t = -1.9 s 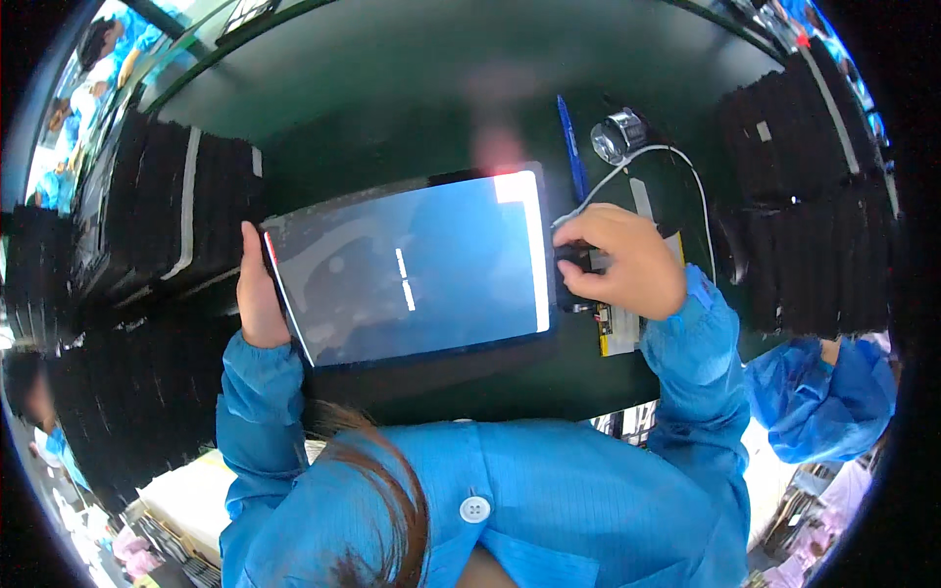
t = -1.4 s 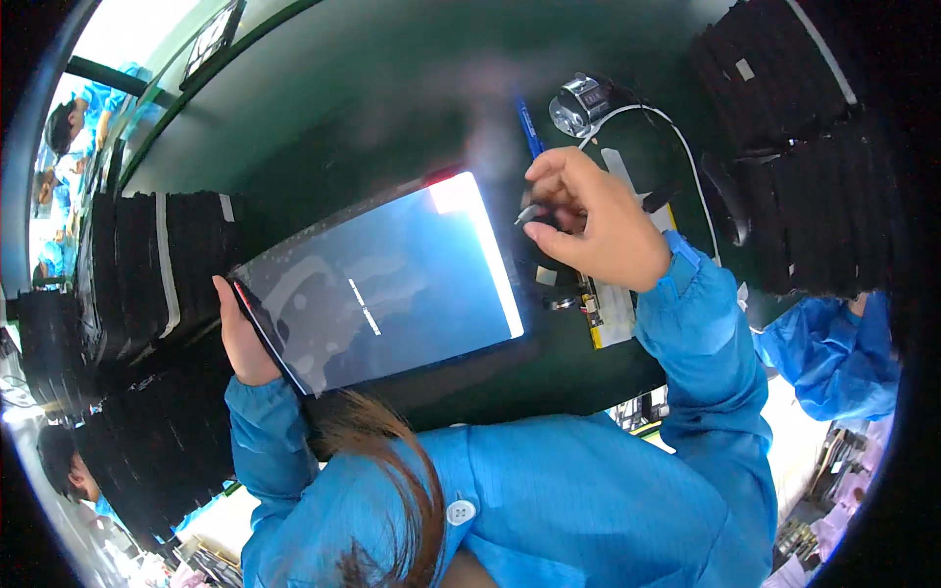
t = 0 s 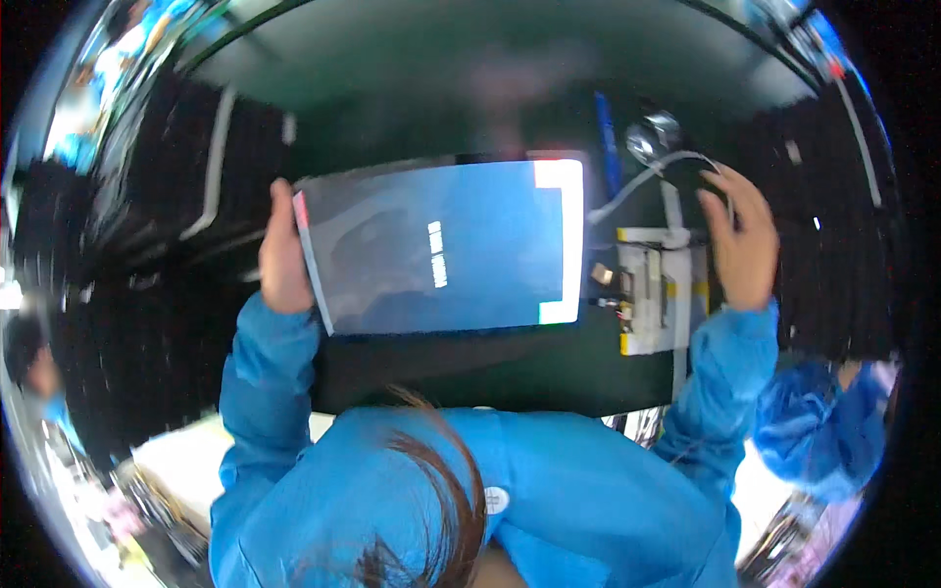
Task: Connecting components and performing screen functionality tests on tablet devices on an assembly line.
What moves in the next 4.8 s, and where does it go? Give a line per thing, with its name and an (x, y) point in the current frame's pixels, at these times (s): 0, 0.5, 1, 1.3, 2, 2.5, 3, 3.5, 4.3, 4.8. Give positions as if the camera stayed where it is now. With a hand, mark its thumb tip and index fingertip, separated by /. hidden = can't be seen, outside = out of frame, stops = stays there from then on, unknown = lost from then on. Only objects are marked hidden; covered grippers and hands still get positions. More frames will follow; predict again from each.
white USB cable: (679, 154) (679, 154) (679, 154) (679, 154) (679, 154) (687, 158) (707, 164) (716, 169) (719, 174) (716, 177)
left hand: (276, 182)/(348, 179) (290, 176)/(354, 172) (289, 176)/(359, 170) (291, 177)/(360, 174) (293, 180)/(349, 174) (293, 177)/(356, 175) (278, 189)/(353, 187) (265, 190)/(324, 187) (265, 186)/(327, 181) (279, 178)/(360, 176)
right hand: (708, 198)/(713, 176) (756, 238)/(758, 216) (588, 307)/(624, 202) (633, 261)/(627, 214) (583, 295)/(580, 242) (627, 229)/(621, 202) (623, 228)/(626, 210) (603, 252)/(598, 234) (595, 256)/(591, 239) (606, 251)/(602, 230)

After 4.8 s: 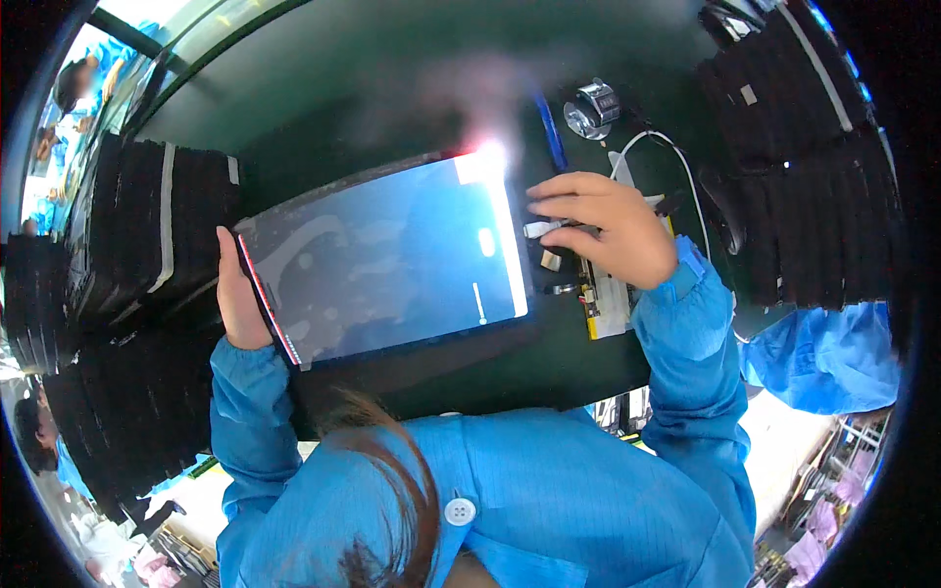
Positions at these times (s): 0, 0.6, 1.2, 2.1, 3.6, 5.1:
tablet screen assembly: (385, 260) (385, 253) (397, 247) (402, 250) (397, 248) (381, 372)
white USB cable: (656, 134) (652, 131) (633, 130) (629, 137) (588, 145) (588, 145)
left hand: (225, 225)/(299, 208) (224, 225)/(300, 207) (227, 227)/(293, 209) (231, 222)/(289, 210) (229, 221)/(290, 208) (317, 463)/(331, 486)
right hand: (550, 235)/(542, 215) (544, 224)/(534, 208) (594, 216)/(587, 202) (536, 237)/(534, 206) (629, 234)/(618, 192) (581, 94)/(565, 59)

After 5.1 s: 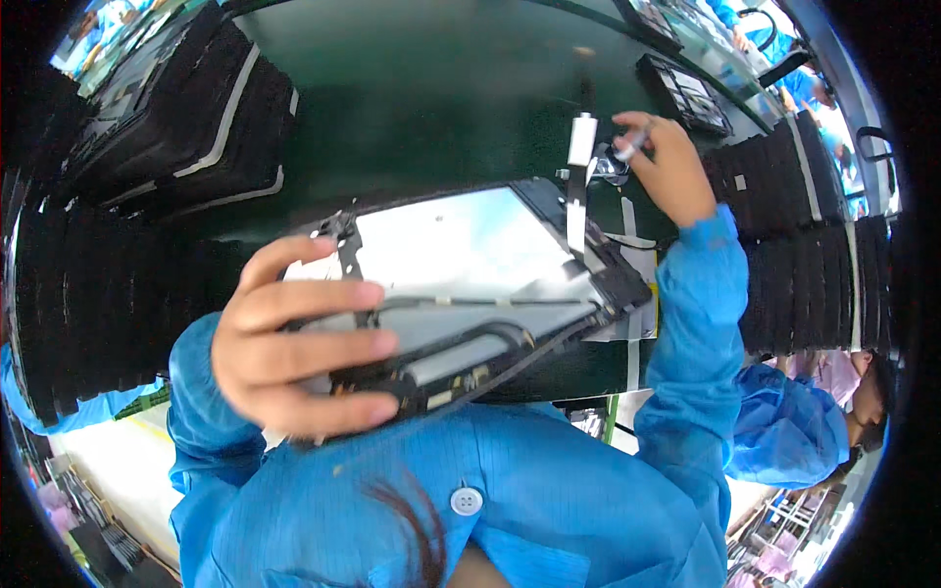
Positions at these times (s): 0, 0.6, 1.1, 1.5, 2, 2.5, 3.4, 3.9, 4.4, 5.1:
tablet screen assembly: (456, 301) (413, 257) (401, 245) (405, 240) (410, 235) (413, 81) (259, 10) stops
tablet screen assembly: hidden hidden hidden hidden hidden hidden hidden (58, 269) (177, 210) (471, 304)
blue pen: hidden (598, 145) (670, 250) (623, 241) (614, 234) (682, 232) hidden hidden hidden (685, 248)
black foam sheet: (427, 324) (427, 324) (427, 324) (427, 324) (427, 324) (473, 121) (300, 42) (300, 42) hidden hidden
left hand: (356, 387)/(387, 405) (319, 289)/(355, 261) (448, 343)/(470, 287) unknown
right hand: (623, 148)/(620, 118) (596, 92)/(591, 89) (656, 202)/(600, 223) (530, 240)/(551, 247) (527, 238)/(554, 251) (668, 204)/(676, 187) (586, 141)/(570, 84) (57, 333)/(115, 205) (530, 56)/(351, 34) (607, 342)/(586, 296)

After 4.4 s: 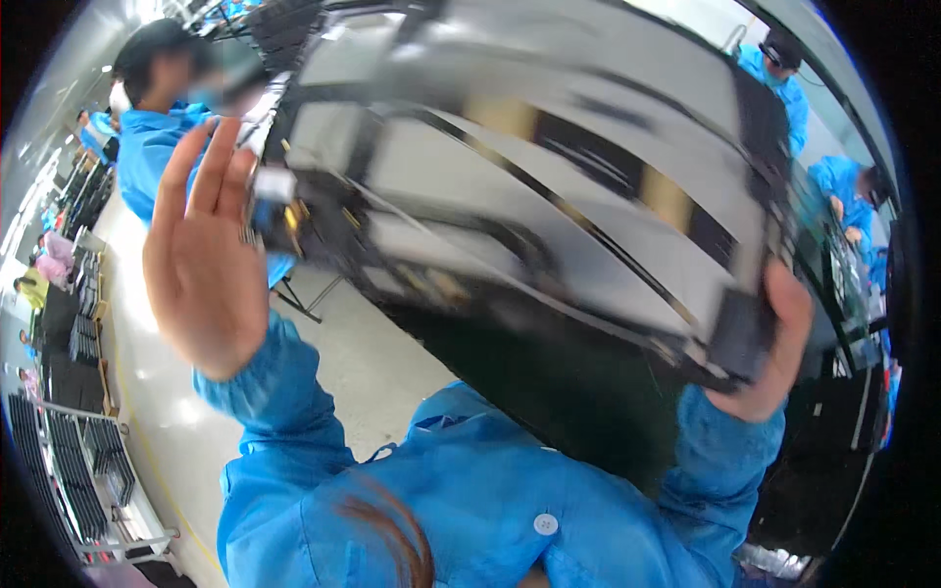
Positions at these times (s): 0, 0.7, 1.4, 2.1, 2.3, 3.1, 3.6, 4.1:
tablet screen assembly: (522, 191) (637, 382) (636, 377) (640, 371) (645, 383) (647, 348) (618, 361) (634, 344)
black foam sheet: hidden (605, 448) (532, 341) (535, 318) stops
left hand: (148, 212)/(194, 138) (548, 330)/(553, 323) (540, 329)/(535, 310) (582, 382)/(605, 377) (582, 394)/(605, 392) (576, 299)/(580, 291) (554, 311)/(534, 304) (636, 456)/(664, 454)
right hand: (778, 270)/(727, 215) (691, 457)/(687, 424) (699, 442)/(702, 422) (698, 437)/(722, 395) (671, 448)/(685, 392) (765, 399)/(754, 389) (747, 425)/(743, 422) (723, 424)/(718, 411)

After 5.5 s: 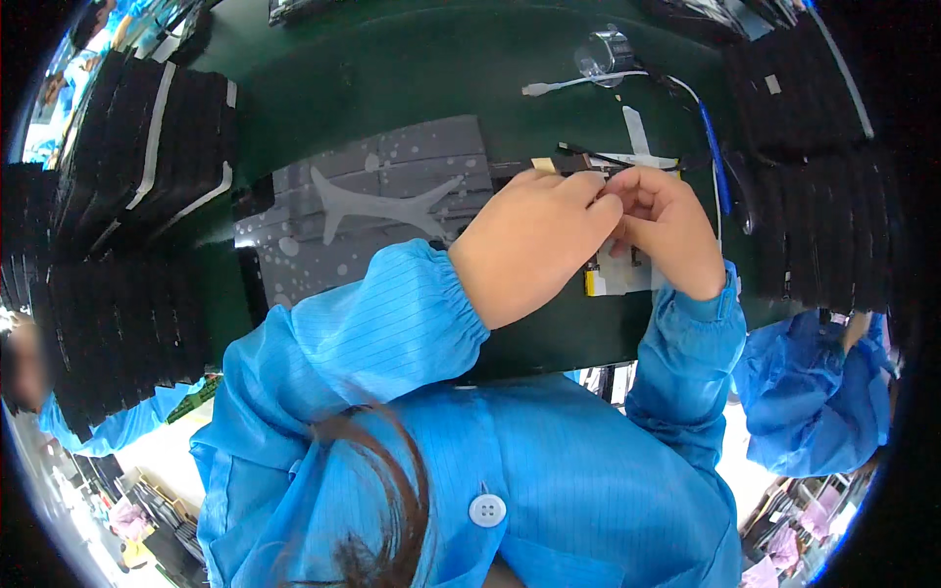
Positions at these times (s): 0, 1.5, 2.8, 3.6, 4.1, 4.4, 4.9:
left hand: (582, 240)/(601, 209) (545, 242)/(558, 226) (587, 213)/(600, 189) (558, 218)/(565, 207) stops
right hand: (606, 213)/(599, 187) (596, 230)/(603, 199) (614, 188)/(598, 169) (602, 194)/(593, 181) stops

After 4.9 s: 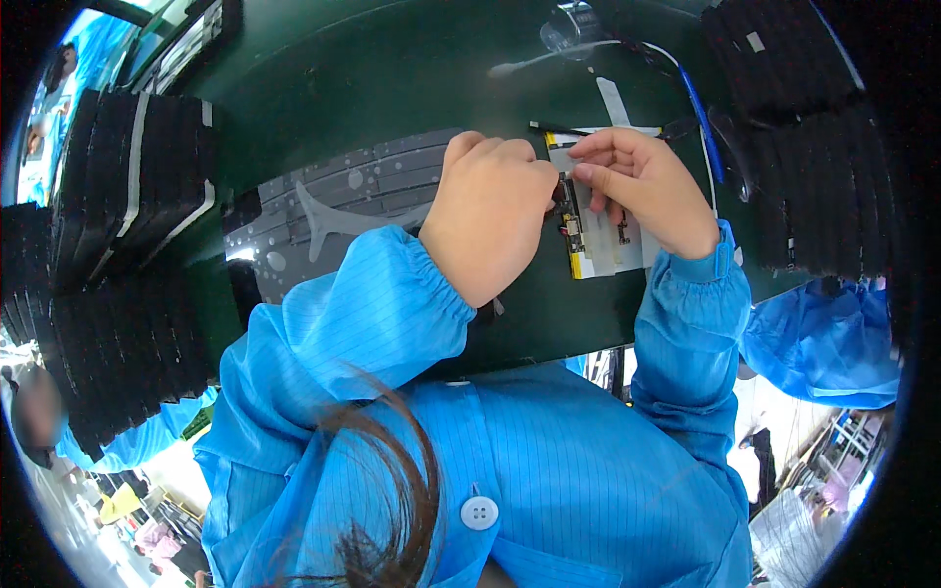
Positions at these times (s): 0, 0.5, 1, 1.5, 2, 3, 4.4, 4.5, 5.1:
tablet screen assembly: (350, 209) (350, 209) (350, 209) (350, 209) (350, 209) (386, 240) (399, 155) (399, 155) (373, 171)
left hand: (540, 200)/(542, 187) (540, 201)/(542, 188) (536, 201)/(538, 188) (540, 202)/(542, 189) (542, 204)/(542, 191) (241, 308)/(239, 272) (224, 139)/(286, 127) (223, 139)/(286, 127) (212, 139)/(281, 111)
right hand: (579, 171)/(571, 158) (580, 173)/(572, 159) (579, 173)/(571, 160) (578, 178)/(571, 160) (572, 195)/(568, 168) (637, 172)/(620, 136) (387, 328)/(395, 310) (386, 328)/(395, 311) (228, 126)/(237, 106)

